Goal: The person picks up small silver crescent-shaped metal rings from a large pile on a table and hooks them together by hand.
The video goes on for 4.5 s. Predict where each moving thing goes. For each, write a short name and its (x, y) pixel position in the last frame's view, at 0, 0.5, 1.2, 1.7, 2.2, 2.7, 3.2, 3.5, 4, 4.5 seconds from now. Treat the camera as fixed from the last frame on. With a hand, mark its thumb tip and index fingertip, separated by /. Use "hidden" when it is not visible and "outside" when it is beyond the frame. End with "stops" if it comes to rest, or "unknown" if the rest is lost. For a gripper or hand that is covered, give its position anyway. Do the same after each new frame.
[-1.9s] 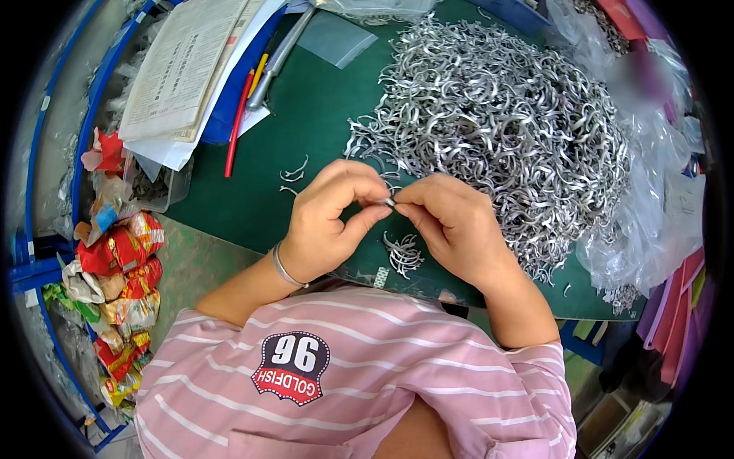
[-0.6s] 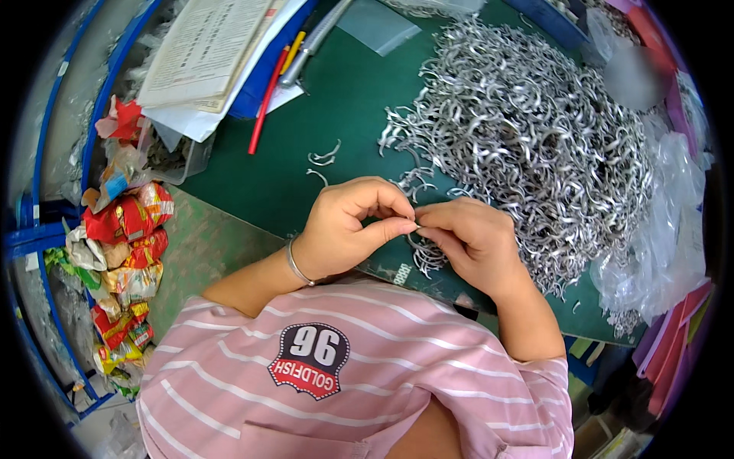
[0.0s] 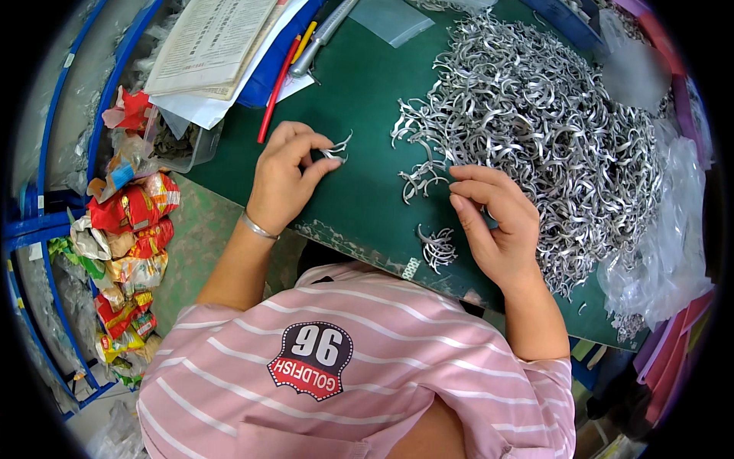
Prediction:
silver crescent metal piece: hidden (410, 178) (507, 208) (632, 289) hidden hidden hidden hidden hidden hidden
silver crescent metal piece: hidden hidden hidden (431, 180) (448, 203) (446, 247) hidden hidden hidden hidden
silver crescent metal piece: hidden hidden hidden hidden hidden (424, 183) (416, 180) (424, 204) (423, 204) (642, 292)
left hand: (334, 165)/(328, 145) (394, 180)/(398, 171) (398, 207)/(405, 196) (409, 161)/(419, 158) (427, 192)/(431, 187) (405, 182)/(406, 169) (396, 180)/(399, 177) (408, 213)/(417, 179) (414, 207)/(416, 177) (401, 159)/(404, 150)
right hand: (457, 198)/(455, 188) (451, 201)/(450, 190) (508, 223)/(519, 212) (635, 267)/(638, 262) (482, 198)/(471, 187) (456, 252)/(456, 250) (451, 216)/(455, 205) (434, 210)/(441, 202) (440, 222)/(441, 207) (645, 271)/(647, 271)

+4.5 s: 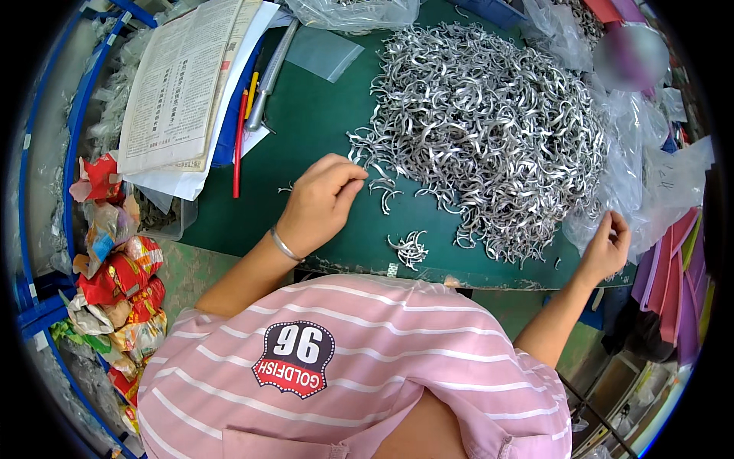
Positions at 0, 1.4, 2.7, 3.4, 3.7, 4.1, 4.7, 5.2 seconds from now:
silver crescent metal piece: (384, 202) (384, 202) (382, 203) (397, 210) (401, 211) (397, 211) hidden hidden
left hand: (360, 182)/(360, 175) (337, 181)/(340, 176) (375, 202)/(382, 191) (380, 203)/(386, 200) (380, 208)/(387, 201) (378, 212)/(385, 204) (304, 184)/(305, 176) (371, 215)/(370, 209)
right hand: (608, 214)/(611, 213) (427, 199)/(426, 191) (417, 231)/(422, 223) (403, 221)/(407, 204) (402, 221)/(406, 208) (407, 224)/(409, 216) (395, 201)/(396, 195) (398, 206)/(401, 193)

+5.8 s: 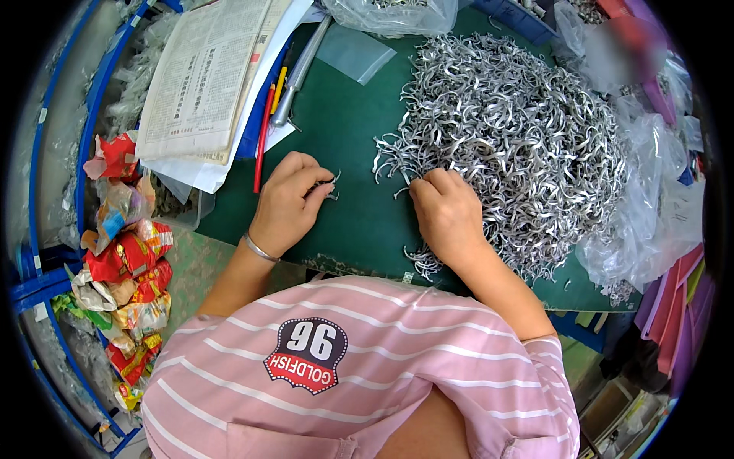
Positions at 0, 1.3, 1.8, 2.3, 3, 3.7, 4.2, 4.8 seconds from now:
silver crescent metal piece: (401, 190) (418, 252) hidden hidden hidden hidden hidden hidden
silver crescent metal piece: hidden (408, 189) (419, 215) (418, 239) (430, 221) (424, 246) hidden hidden
silver crescent metal piece: hidden hidden hidden hidden hidden hidden (385, 189) (421, 206)
left hand: (327, 184)/(327, 178) (390, 195)/(392, 186) (409, 215)/(410, 203) (409, 236)/(412, 231) (422, 230)/(425, 221) (368, 160)/(368, 151) (372, 188)/(370, 185) (406, 214)/(402, 203)
right hand: (418, 194)/(415, 188) (421, 259)/(428, 251) (422, 224)/(423, 215) (447, 226)/(452, 220) (443, 225)/(445, 210) (430, 264)/(433, 253) (422, 242)/(426, 234) (421, 223)/(422, 204)

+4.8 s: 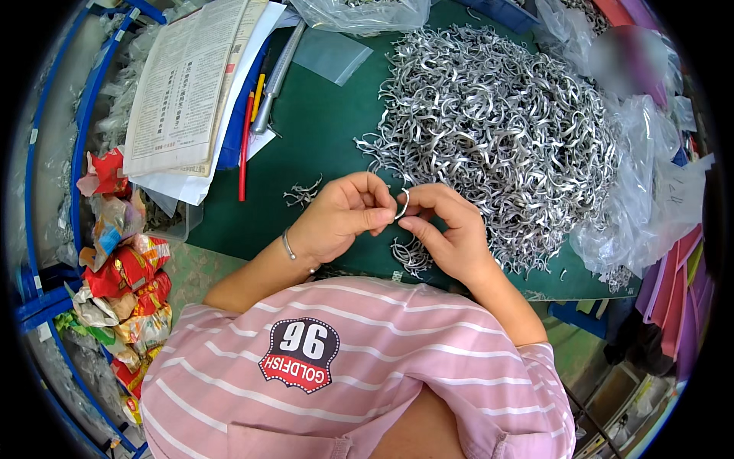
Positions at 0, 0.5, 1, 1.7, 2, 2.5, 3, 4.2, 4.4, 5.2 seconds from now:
silver crescent metal piece: (405, 204) (386, 226) (401, 218) hidden hidden hidden hidden hidden hidden hidden
silver crescent metal piece: hidden hidden (382, 186) (375, 193) (390, 210) (400, 219) hidden hidden hidden hidden
silver crescent metal piece: hidden hidden hidden hidden hidden hidden (366, 172) (414, 222) (421, 213) (412, 219)
left hand: (389, 213)/(385, 202) (396, 215)/(394, 205) (387, 220)/(386, 213) (306, 185)/(301, 172) (383, 225)/(386, 210) (394, 226)/(394, 211) (360, 176)/(362, 166) (400, 214)/(403, 209) (404, 221)/(404, 211) (398, 228)/(402, 216)
right hand: (405, 221)/(406, 202) (399, 231)/(396, 220) (409, 224)/(416, 212) (395, 190)/(395, 187) (406, 209)/(404, 196) (414, 223)/(419, 203) (540, 220)/(549, 222) (416, 220)/(419, 212) (431, 211)/(434, 184) (424, 229)/(425, 224)

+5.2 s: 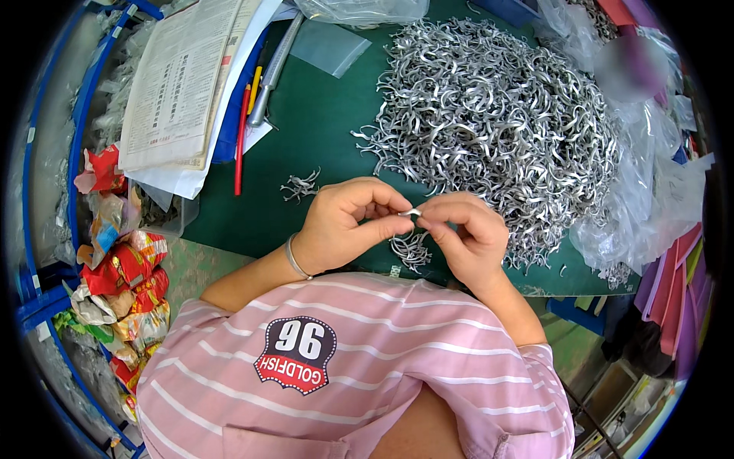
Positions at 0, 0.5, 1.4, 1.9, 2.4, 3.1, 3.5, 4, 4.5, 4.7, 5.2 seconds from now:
silver crescent metal piece: hidden hidden (404, 206) (410, 257) hidden hidden hidden hidden hidden hidden hidden
silver crescent metal piece: hidden hidden hidden (374, 163) (399, 184) (407, 201) (314, 196) hidden hidden hidden hidden
silver crescent metal piece: hidden hidden hidden hidden hidden hidden hidden (384, 166) (403, 183) (410, 201) (421, 210)
left hand: (397, 222)/(401, 209) (333, 168)/(334, 158) (381, 181)/(387, 185) (361, 162)/(360, 153) (381, 191)/(379, 183) (392, 191)/(396, 191) (308, 182)/(308, 175) (372, 168)/(366, 163) (386, 184)/(383, 177) (397, 207)/(396, 181) (398, 215)/(400, 204)
right hand: (423, 222)/(424, 217) (422, 209)/(423, 203) (404, 212)/(405, 201) (411, 260)/(416, 247) (409, 205)/(412, 190) (419, 205)/(434, 184) (423, 204)/(424, 198) (427, 201)/(424, 192) (415, 197)/(413, 184) (413, 207)/(409, 199) (417, 212)/(419, 200)

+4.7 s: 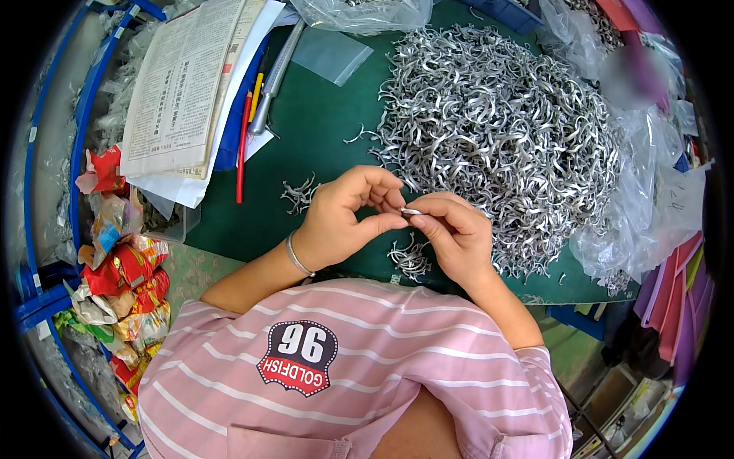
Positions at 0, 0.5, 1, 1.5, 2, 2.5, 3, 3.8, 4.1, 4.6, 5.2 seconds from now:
silver crescent metal piece: (411, 211) (421, 221) (423, 227) hidden hidden hidden hidden hidden hidden hidden hidden
silver crescent metal piece: hidden hidden hidden (391, 176) (385, 202) (393, 202) (412, 216) (413, 252) hidden hidden hidden
silver crescent metal piece: hidden hidden hidden hidden (387, 176) (387, 176) (387, 176) (387, 176) (391, 181) (453, 232) hidden
silver crescent metal piece: hidden hidden hidden hidden hidden hidden hidden hidden hidden (383, 162) (373, 146)
left hand: (398, 217)/(396, 191) (398, 225)/(400, 215) (382, 206)/(381, 199) (376, 180)/(371, 175) (368, 181)/(368, 174) (379, 198)/(376, 192) (400, 228)/(397, 200) (374, 189)/(372, 177) (380, 193)/(379, 182) (368, 166)/(370, 163) (361, 157)/(359, 157)
right hand: (413, 217)/(409, 209) (417, 222)/(420, 211) (429, 231)/(426, 223) (610, 237)/(613, 234) (610, 239)/(615, 230) (448, 212)/(448, 199) (412, 224)/(413, 212) (421, 256)/(422, 253) (419, 247)/(418, 238) (462, 231)/(463, 219) (616, 234)/(623, 227)

